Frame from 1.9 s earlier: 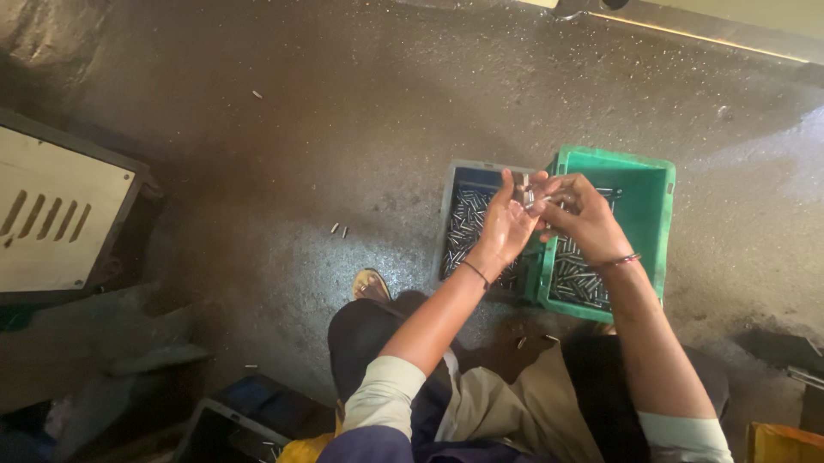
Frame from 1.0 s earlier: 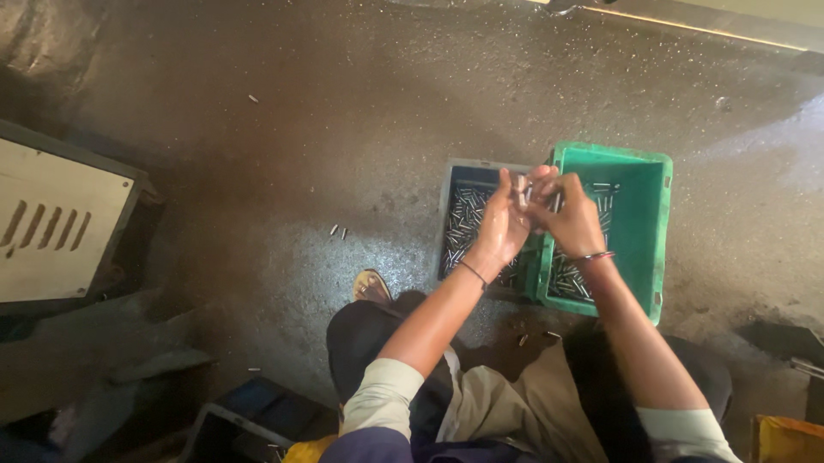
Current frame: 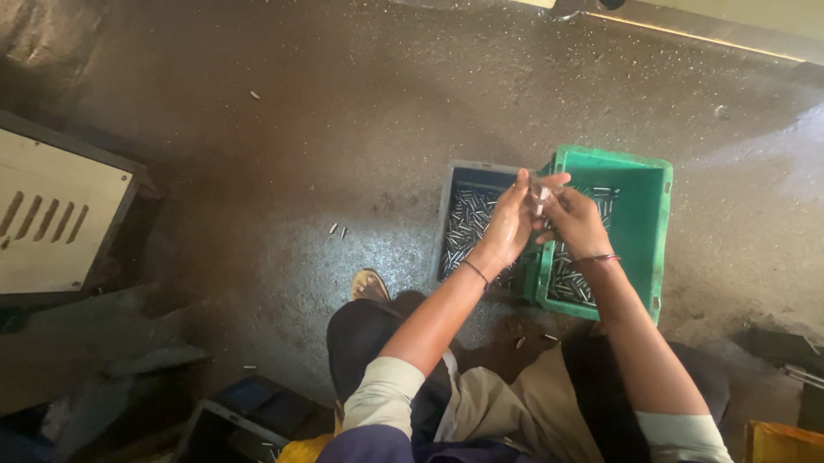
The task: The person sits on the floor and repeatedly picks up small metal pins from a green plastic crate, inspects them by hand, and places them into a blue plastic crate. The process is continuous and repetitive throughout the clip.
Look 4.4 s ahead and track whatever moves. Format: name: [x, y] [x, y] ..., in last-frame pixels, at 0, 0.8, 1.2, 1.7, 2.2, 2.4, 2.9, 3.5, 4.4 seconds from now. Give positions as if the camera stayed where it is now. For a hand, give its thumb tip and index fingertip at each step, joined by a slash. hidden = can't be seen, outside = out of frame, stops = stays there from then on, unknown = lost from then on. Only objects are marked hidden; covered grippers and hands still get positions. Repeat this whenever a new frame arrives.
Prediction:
steel ring gauge: [537, 192] [527, 189] [527, 195] [482, 178] [514, 191] [519, 193] stops
handful of small metal pins: [554, 208] [558, 203] [554, 207] [515, 226] hidden hidden hidden hidden hidden
handful of small metal pins: hidden hidden hidden hidden hidden hidden hidden [561, 255] [597, 224]
left hand: [518, 173]/[559, 182] [507, 171]/[541, 177] [510, 174]/[539, 185] [458, 168]/[480, 175] [494, 182]/[514, 189] [499, 181]/[520, 190] stops
right hand: [544, 195]/[537, 195] [545, 192]/[536, 186] [539, 195]/[533, 186] [556, 190]/[554, 179] [554, 236]/[556, 209] [544, 255]/[547, 228] [541, 286]/[534, 263] [538, 259]/[537, 248] [641, 214]/[607, 202]

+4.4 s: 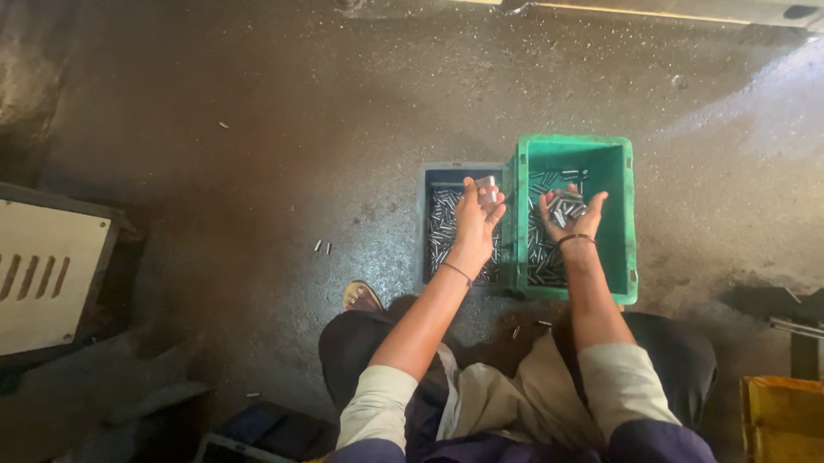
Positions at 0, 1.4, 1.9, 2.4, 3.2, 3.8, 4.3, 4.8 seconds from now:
handful of small metal pins: [566, 210] [498, 222] [497, 225] [494, 218] stops
left hand: [468, 182]/[487, 190] [483, 182]/[508, 187] [486, 178]/[507, 188] [476, 178]/[500, 189] [482, 178]/[508, 186] [474, 180]/[499, 190] [469, 175]/[491, 187] [475, 175]/[508, 186]
right hand: [607, 194]/[573, 187] [522, 187]/[521, 175] [522, 190]/[519, 181] [528, 186]/[518, 185] [517, 193]/[512, 186] [503, 209]/[510, 197] [514, 188]/[511, 183] [507, 190]/[500, 190]

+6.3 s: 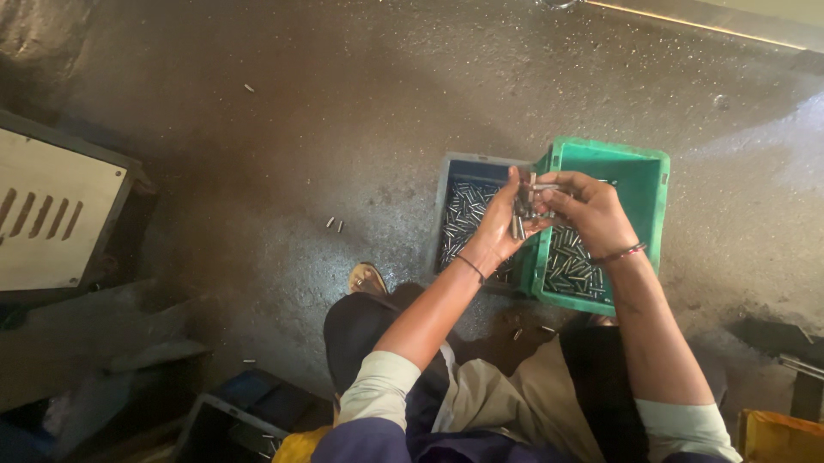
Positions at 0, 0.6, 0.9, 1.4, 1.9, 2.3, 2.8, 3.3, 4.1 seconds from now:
steel ring gauge: [527, 186] [498, 172] [519, 189] [518, 184] [510, 178] [505, 175] [524, 183] [493, 173] [520, 181]
handful of small metal pins: [521, 219] [497, 207] [510, 219] [512, 220] [507, 215] [507, 210] [517, 218] [504, 202] [519, 212]
left hand: [510, 172]/[545, 182] [477, 159]/[512, 162] [500, 169]/[545, 173] [506, 168]/[528, 185] [493, 164]/[512, 186] [491, 162]/[511, 180] [509, 168]/[534, 184] [472, 163]/[497, 181] [504, 169]/[526, 189]
right hand: [549, 194]/[543, 181] [539, 197]/[536, 182] [529, 199]/[528, 190] [535, 192]/[531, 183] [527, 210]/[519, 202] [524, 210]/[529, 196] [544, 193]/[539, 184] [509, 215]/[526, 207] [545, 184]/[533, 189]

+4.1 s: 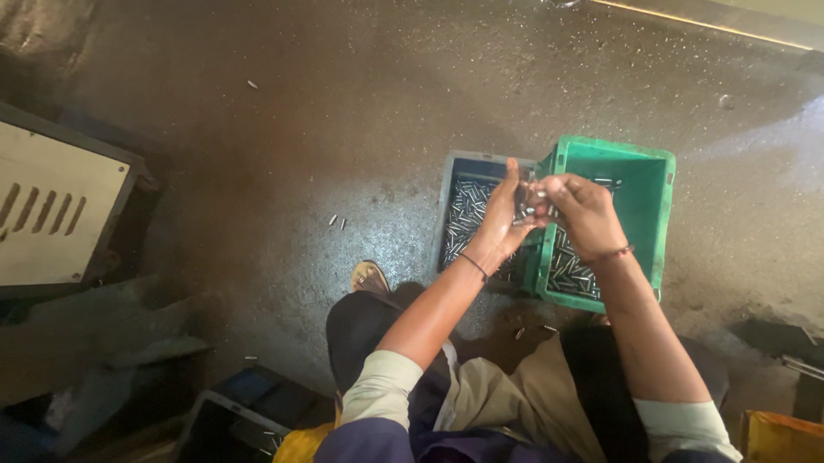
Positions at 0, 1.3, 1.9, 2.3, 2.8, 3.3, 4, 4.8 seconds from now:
left hand: [509, 169]/[531, 190] [507, 167]/[536, 189] [494, 166]/[522, 182] [497, 162]/[531, 180] [511, 170]/[544, 181] [501, 166]/[542, 171] [507, 164]/[541, 177] [503, 169]/[545, 170]
right hand: [551, 184]/[538, 189] [548, 187]/[535, 181] [534, 198]/[541, 197] [535, 201]/[537, 185] [543, 187]/[536, 181] [533, 199]/[538, 188] [536, 197]/[535, 191] [542, 192]/[542, 193]

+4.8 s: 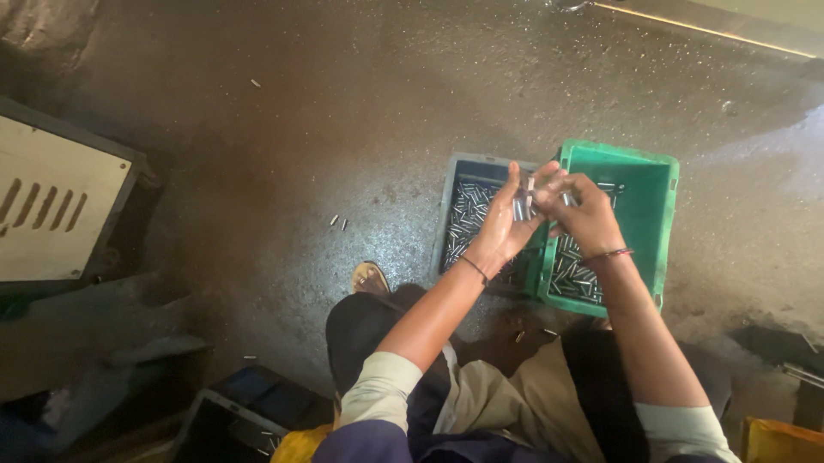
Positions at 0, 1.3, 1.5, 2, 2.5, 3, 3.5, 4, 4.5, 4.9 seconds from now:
steel ring gauge: [527, 184] [522, 181] [526, 184] [524, 184] [525, 186] [501, 176] [513, 180] [518, 184] stops
handful of small metal pins: [523, 207] [524, 202] [528, 206] [526, 204] [523, 208] [510, 193] [521, 197] [526, 203] stops
left hand: [509, 169]/[551, 170] [504, 164]/[541, 172] [509, 168]/[544, 178] [506, 168]/[540, 176] [510, 170]/[541, 179] [483, 162]/[511, 167] [498, 161]/[543, 158] [507, 167]/[550, 168] [510, 169]/[548, 174] [509, 164]/[555, 164]
right hand: [548, 193]/[547, 194] [551, 187]/[548, 184] [550, 186]/[549, 182] [546, 185]/[545, 182] [536, 188]/[534, 184] [531, 208]/[530, 207] [535, 196]/[546, 180] [548, 184]/[550, 177] [548, 185]/[542, 185] [541, 202]/[547, 197]

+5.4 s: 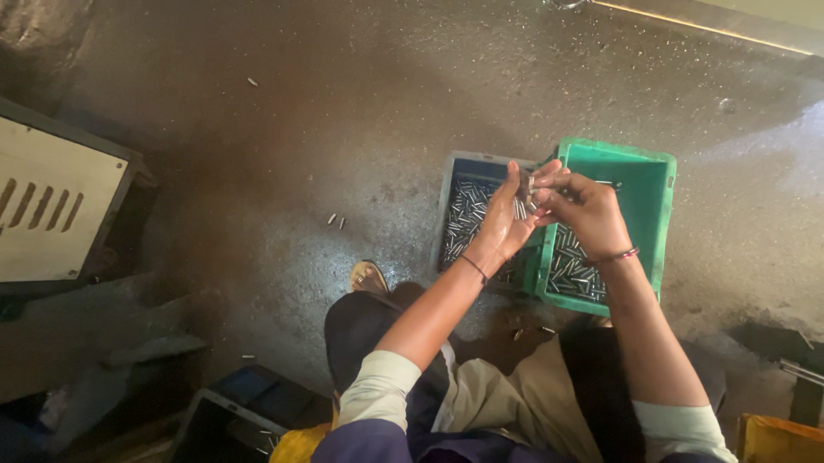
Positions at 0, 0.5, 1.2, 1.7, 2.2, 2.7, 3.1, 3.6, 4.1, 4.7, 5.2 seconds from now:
handful of small metal pins: [523, 208] [521, 211] [521, 204] [514, 202] [526, 209] [516, 203] [519, 207] [522, 204] [524, 206] [558, 207] [549, 207]
right hand: [545, 196]/[539, 186] [540, 195]/[535, 185] [540, 195]/[548, 193] [532, 201]/[537, 192] [543, 194]/[539, 183] [531, 203]/[536, 198] [540, 196]/[536, 192] [541, 196]/[536, 198] [542, 196]/[537, 188] [565, 179]/[552, 195] [538, 191]/[530, 188]

